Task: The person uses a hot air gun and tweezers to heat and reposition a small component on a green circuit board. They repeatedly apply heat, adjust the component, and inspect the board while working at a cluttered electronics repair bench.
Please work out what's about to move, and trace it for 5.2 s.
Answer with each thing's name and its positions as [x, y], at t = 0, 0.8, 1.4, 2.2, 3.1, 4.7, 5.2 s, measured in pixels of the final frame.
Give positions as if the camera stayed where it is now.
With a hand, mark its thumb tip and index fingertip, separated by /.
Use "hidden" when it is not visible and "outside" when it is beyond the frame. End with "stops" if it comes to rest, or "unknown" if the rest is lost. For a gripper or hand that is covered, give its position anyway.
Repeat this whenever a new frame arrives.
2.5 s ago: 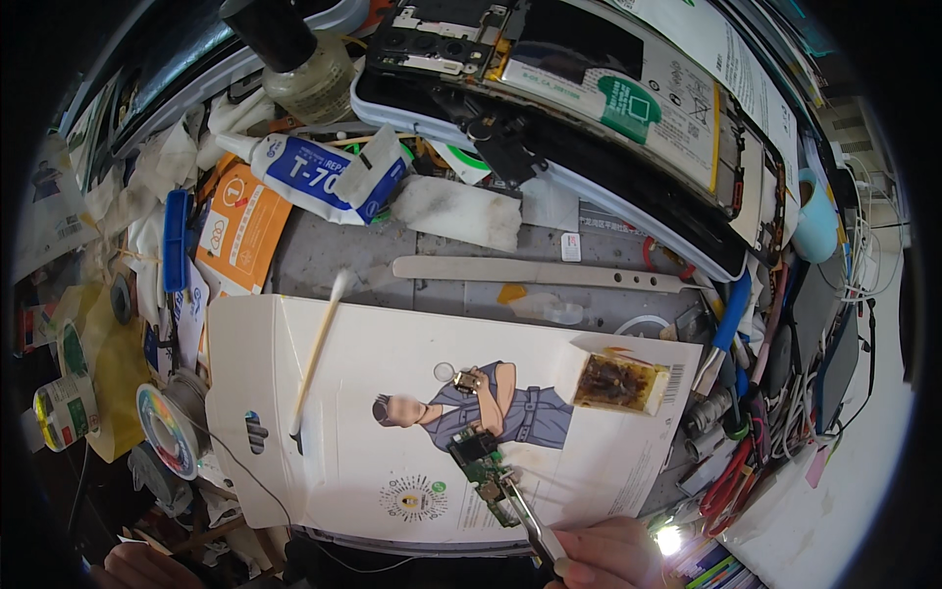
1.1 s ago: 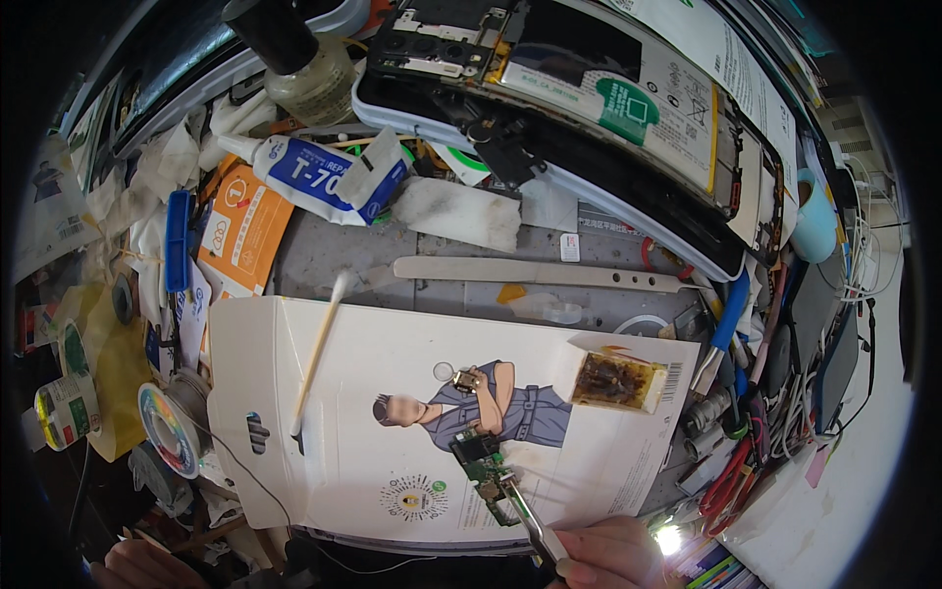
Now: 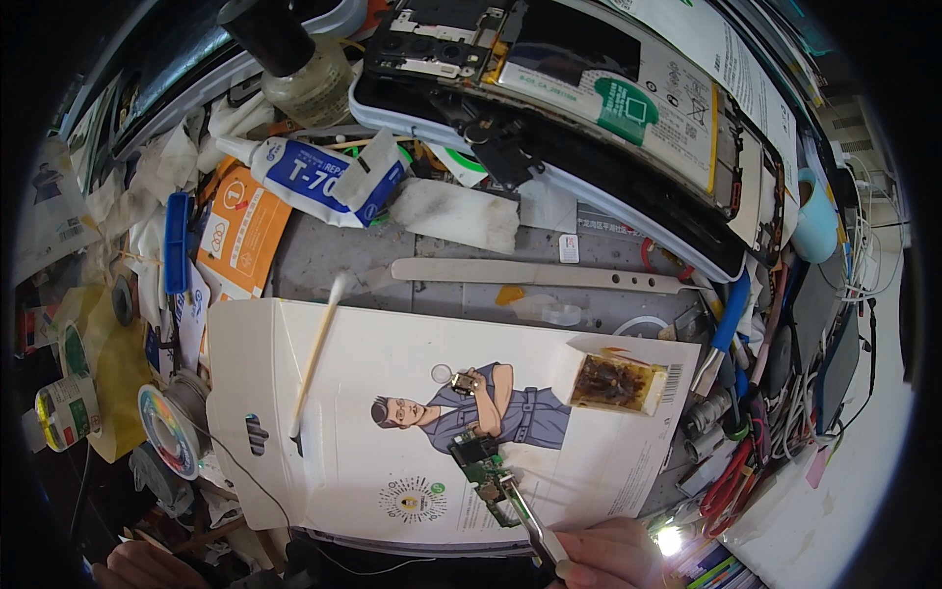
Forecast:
small green circuit board: [486, 476] [486, 476] [486, 476] [486, 476] [491, 562] [501, 480] [501, 480]
pointed metal tweezers: [539, 535] [540, 533] [540, 535] [619, 569] outside outside [641, 566]
black hot air gun: hidden hidden hidden [182, 577] [147, 582] [166, 586] outside
right hand: [556, 579]/[568, 564] [555, 580]/[571, 566] [554, 584]/[573, 567] outside/[639, 564] [548, 586]/outside [624, 549]/[621, 536] outside/[641, 550]

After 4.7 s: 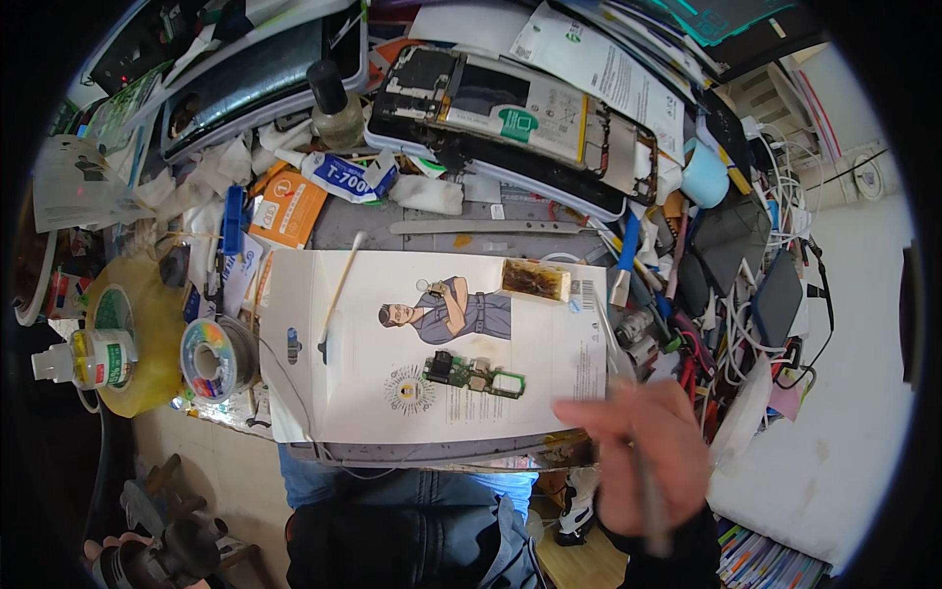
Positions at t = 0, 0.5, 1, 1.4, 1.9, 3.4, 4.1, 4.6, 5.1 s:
pointed metal tweezers: [645, 479] [603, 432] [565, 429] [549, 425] [547, 421] stops
black hot air gun: [169, 557] [315, 543] [401, 491] [411, 485] [419, 475] [424, 465] [423, 469] [423, 478] [396, 502]
right hand: [592, 442]/[576, 402] [616, 488]/[600, 423] [580, 476]/[652, 399] [560, 460]/[600, 423] [557, 457]/[595, 419] [549, 455]/[593, 412] [548, 455]/[595, 413] [552, 456]/[589, 419] [556, 454]/[589, 419]

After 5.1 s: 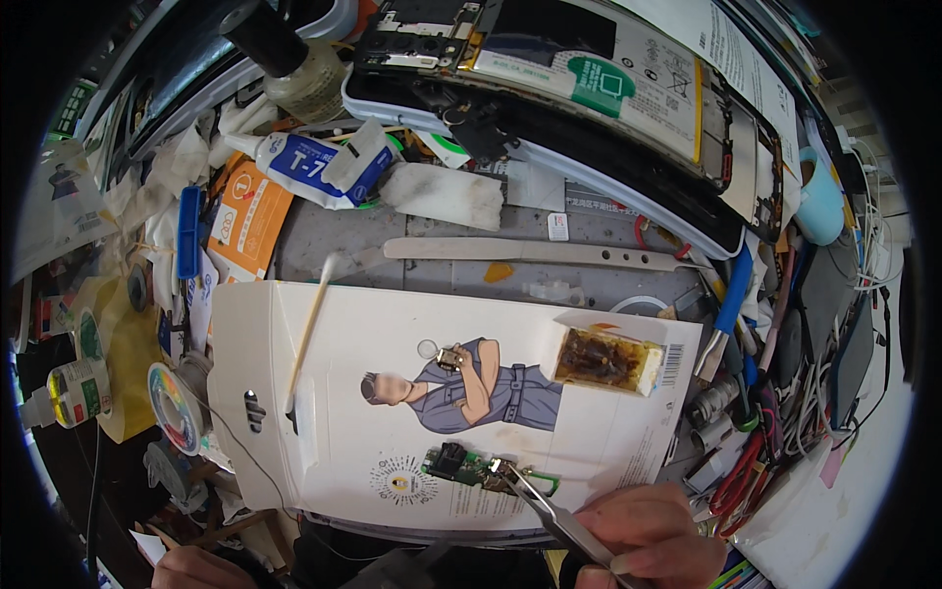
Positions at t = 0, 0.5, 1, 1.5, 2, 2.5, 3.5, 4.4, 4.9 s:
pointed metal tweezers: [571, 530] [570, 530] [570, 530] [570, 530] [571, 531] [685, 588] [726, 426] [720, 417] [728, 422]
black hot air gun: [386, 573] [375, 575] [372, 573] [366, 573] [302, 580] [235, 576] [257, 474] [227, 512] [176, 533]
right hand: [576, 571]/[628, 548] [576, 575]/[628, 547] [577, 573]/[632, 547] [576, 574]/[629, 548] [580, 579]/[632, 550] outside/[725, 580] [699, 443]/[722, 404] [693, 434]/[711, 394] [709, 444]/[728, 407]

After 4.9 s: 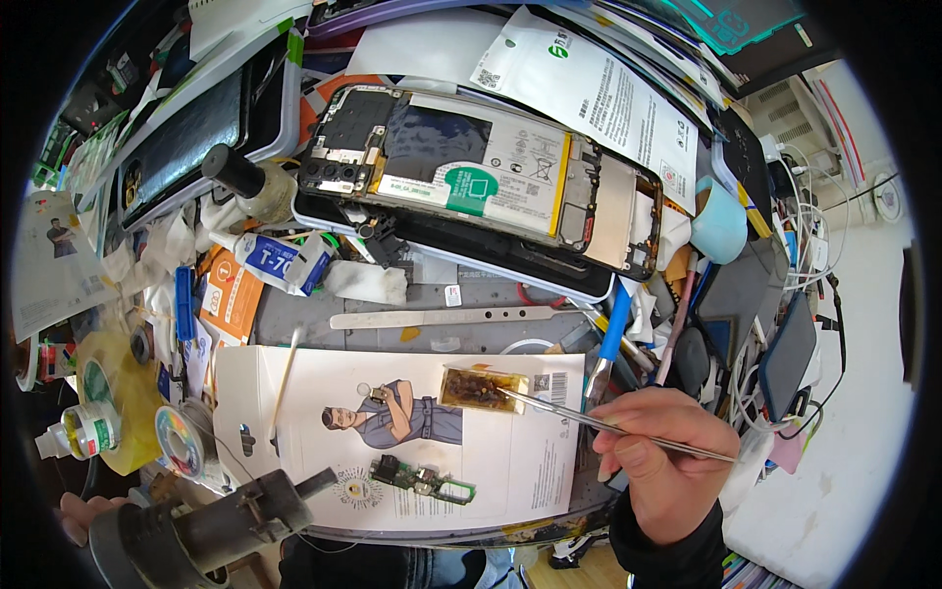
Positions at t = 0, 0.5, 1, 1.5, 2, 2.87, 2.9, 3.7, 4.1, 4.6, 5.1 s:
pointed metal tweezers: [618, 431] [586, 558] [517, 542] [506, 534] [503, 532] [503, 531] [506, 534] [502, 522] [496, 521] stops
black hot air gun: [184, 542] outside [309, 582] [379, 564] [378, 556] [354, 570] [348, 572] [365, 562] [373, 552] [372, 553] [360, 562]
right hand: [603, 450]/[616, 419] outside/[614, 551] [532, 587]/[532, 545] [526, 582]/[527, 543] [524, 582]/[530, 539] [527, 582]/[534, 541] [530, 583]/[537, 543] [525, 563]/[539, 536] [514, 559]/[530, 537] stops

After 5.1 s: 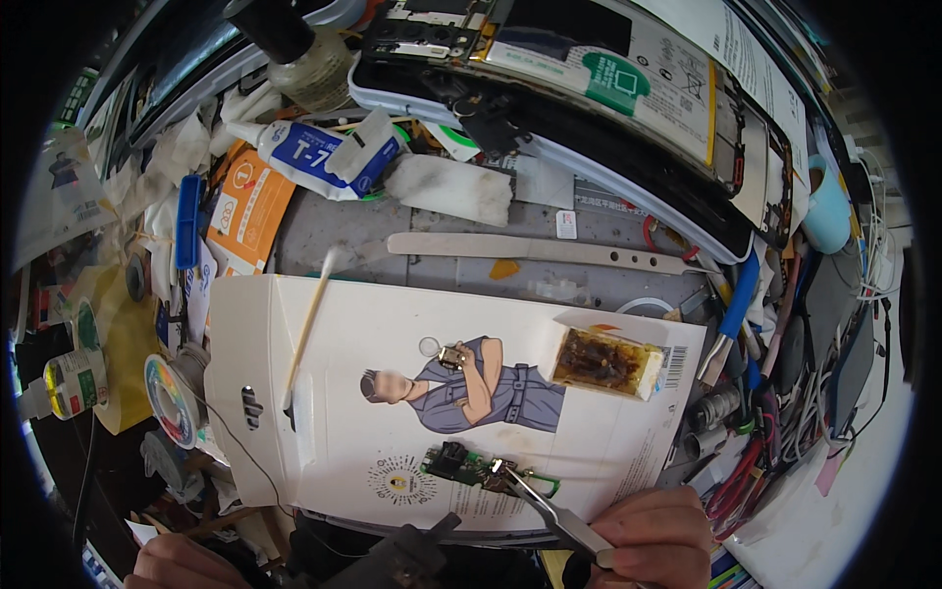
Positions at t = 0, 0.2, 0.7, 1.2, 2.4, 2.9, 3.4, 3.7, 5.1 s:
black hot air gun: [390, 564] [393, 565] [394, 566] [398, 564] [397, 565] [391, 566] [391, 566] [391, 566] [304, 574]

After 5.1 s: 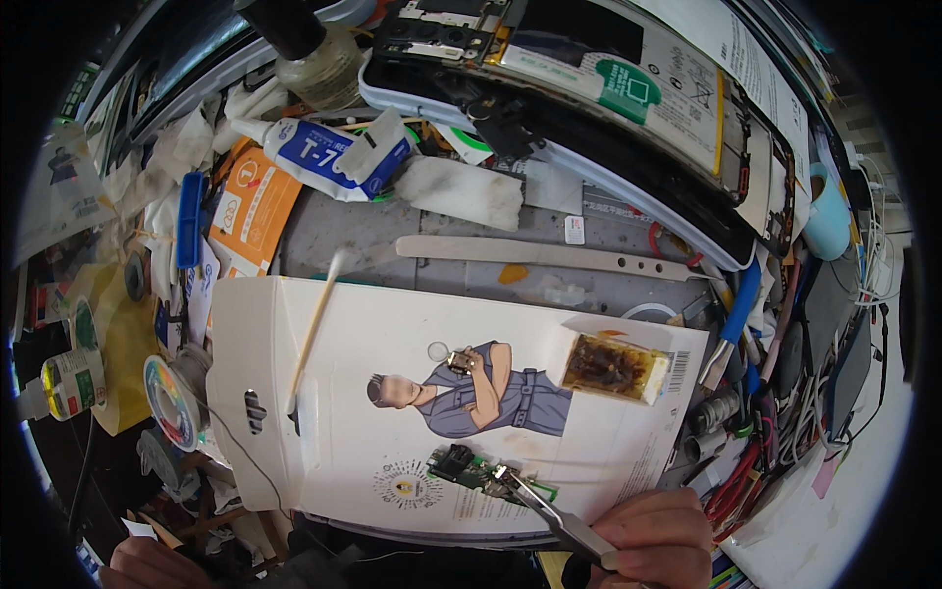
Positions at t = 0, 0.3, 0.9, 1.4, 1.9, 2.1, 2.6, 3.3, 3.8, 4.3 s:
black hot air gun: [302, 574] [289, 575] [285, 573] [285, 573] [289, 576] [292, 576] [298, 576] [307, 576] [408, 570] [416, 562]
left hand: [121, 549]/[103, 546] [133, 567]/[108, 539] unknown

